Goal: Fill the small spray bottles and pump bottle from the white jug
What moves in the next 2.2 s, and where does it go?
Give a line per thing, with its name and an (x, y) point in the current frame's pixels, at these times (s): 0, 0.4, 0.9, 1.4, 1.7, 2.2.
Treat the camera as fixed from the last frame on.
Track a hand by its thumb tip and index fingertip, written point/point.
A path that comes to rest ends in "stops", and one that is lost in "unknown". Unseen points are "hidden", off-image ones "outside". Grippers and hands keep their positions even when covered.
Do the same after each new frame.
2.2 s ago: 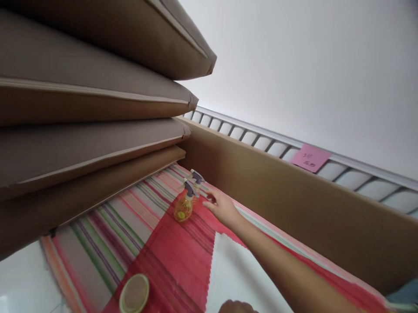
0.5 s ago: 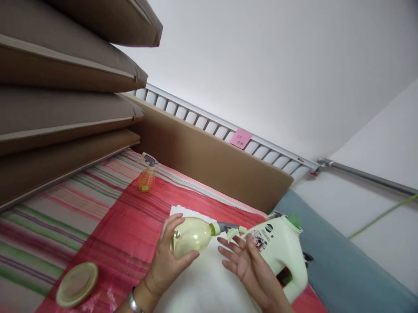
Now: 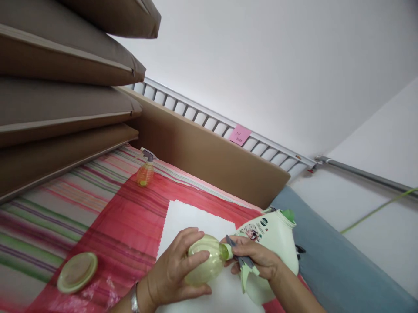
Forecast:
translucent yellow spray bottle: (204, 258) (199, 247) (194, 239) (191, 234) (191, 240) (183, 223)
grey and pale green trigger spray head: (242, 259) (237, 250) (231, 239) (226, 221) (233, 240) (234, 224)
left hand: (204, 290)/(211, 256) (200, 267)/(195, 231) (188, 230)/(184, 216) (193, 247)/(184, 216) (183, 221)/(186, 220) (181, 221)/(174, 207)
right hand: (230, 251)/(224, 248) (225, 248)/(228, 239) (226, 238)/(224, 221) (223, 229)/(217, 227) (227, 245)/(221, 233) (231, 230)/(230, 228)

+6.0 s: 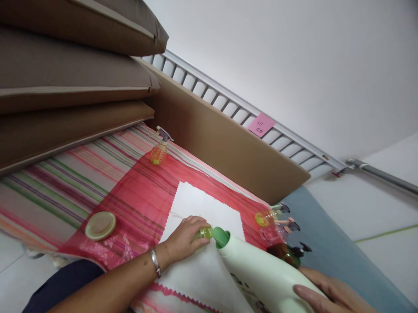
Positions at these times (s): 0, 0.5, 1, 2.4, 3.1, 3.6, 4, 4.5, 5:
left hand: (211, 241)/(213, 228) (212, 242)/(214, 229) (212, 244)/(214, 229) (213, 245)/(214, 229) (212, 244)/(214, 230) (213, 244)/(214, 229) (213, 244)/(214, 230) (211, 243)/(210, 218) (210, 244)/(210, 218)

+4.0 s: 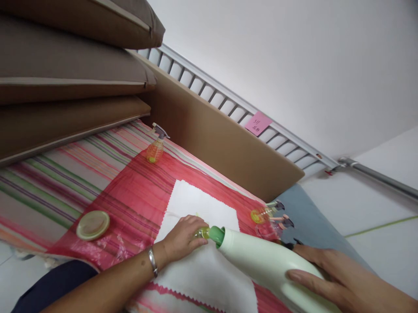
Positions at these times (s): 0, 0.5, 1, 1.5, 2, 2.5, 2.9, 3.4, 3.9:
translucent yellow spray bottle: (199, 234) (198, 232) (198, 233) (198, 232) (196, 233) (195, 235) (192, 222) stops
white jug with green spout: (266, 267) (266, 267) (266, 268) (266, 268) (253, 231) (247, 212) (235, 201) stops
left hand: (209, 242)/(211, 228) (207, 241)/(207, 216) (206, 242)/(207, 216) (207, 242)/(207, 216) (205, 234)/(207, 221) (193, 259)/(202, 219) (193, 241)/(195, 206) (190, 232)/(191, 201) (191, 235)/(193, 203)
right hand: (288, 271)/(292, 278) (295, 279)/(291, 278) (294, 277)/(294, 279) (291, 277)/(294, 280) unknown

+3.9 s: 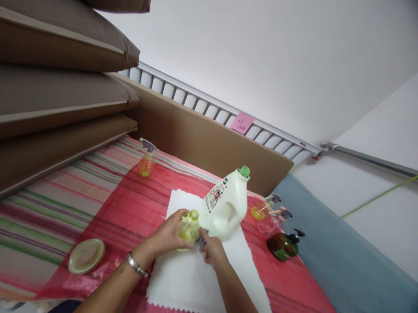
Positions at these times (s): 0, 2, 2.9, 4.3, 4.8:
translucent yellow spray bottle: (189, 230) (195, 243) stops
grey and pale green trigger spray head: (202, 239) (265, 228) (225, 221) (210, 225) (210, 228)
left hand: (191, 247)/(190, 212) (199, 269)/(198, 229) (200, 268)/(199, 229) stops
right hand: (202, 227)/(199, 241) (260, 234)/(274, 241) (221, 218)/(225, 225) (207, 225)/(211, 234) (205, 236)/(206, 229)

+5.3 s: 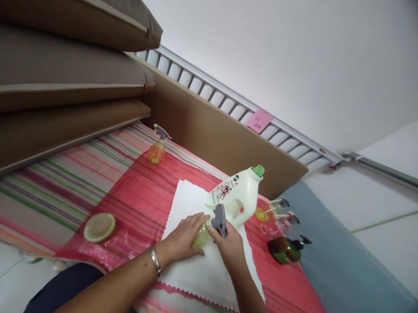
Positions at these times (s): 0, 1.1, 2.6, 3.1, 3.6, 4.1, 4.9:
left hand: (203, 257)/(211, 217) (213, 234)/(214, 221) (214, 236)/(211, 220) (216, 238)/(214, 226) (215, 242)/(217, 230) (215, 242)/(214, 222) (216, 239)/(218, 226)
right hand: (210, 225)/(213, 225) (215, 212)/(221, 222) (214, 216)/(220, 223) stops

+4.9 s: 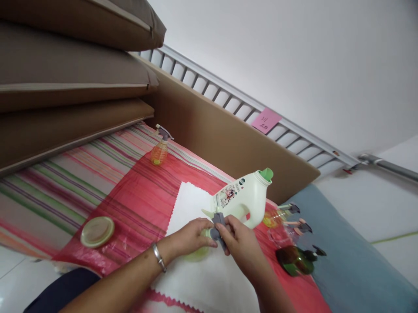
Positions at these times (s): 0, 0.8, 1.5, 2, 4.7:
translucent yellow spray bottle: (197, 247) (205, 247) (203, 248) outside hidden
grey and pale green trigger spray head: (218, 230) (222, 228) (225, 228) (325, 291) hidden
translucent yellow spray bottle: (159, 152) (159, 152) (159, 152) (159, 152) (165, 159)
left hand: (220, 250)/(223, 235) (217, 245)/(217, 234) (215, 247)/(219, 230) (207, 227)/(210, 221) (198, 217)/(201, 206)
right hand: (219, 225)/(224, 234) (221, 230)/(221, 231) (225, 236)/(225, 235) (326, 299)/(325, 301) (172, 144)/(173, 145)

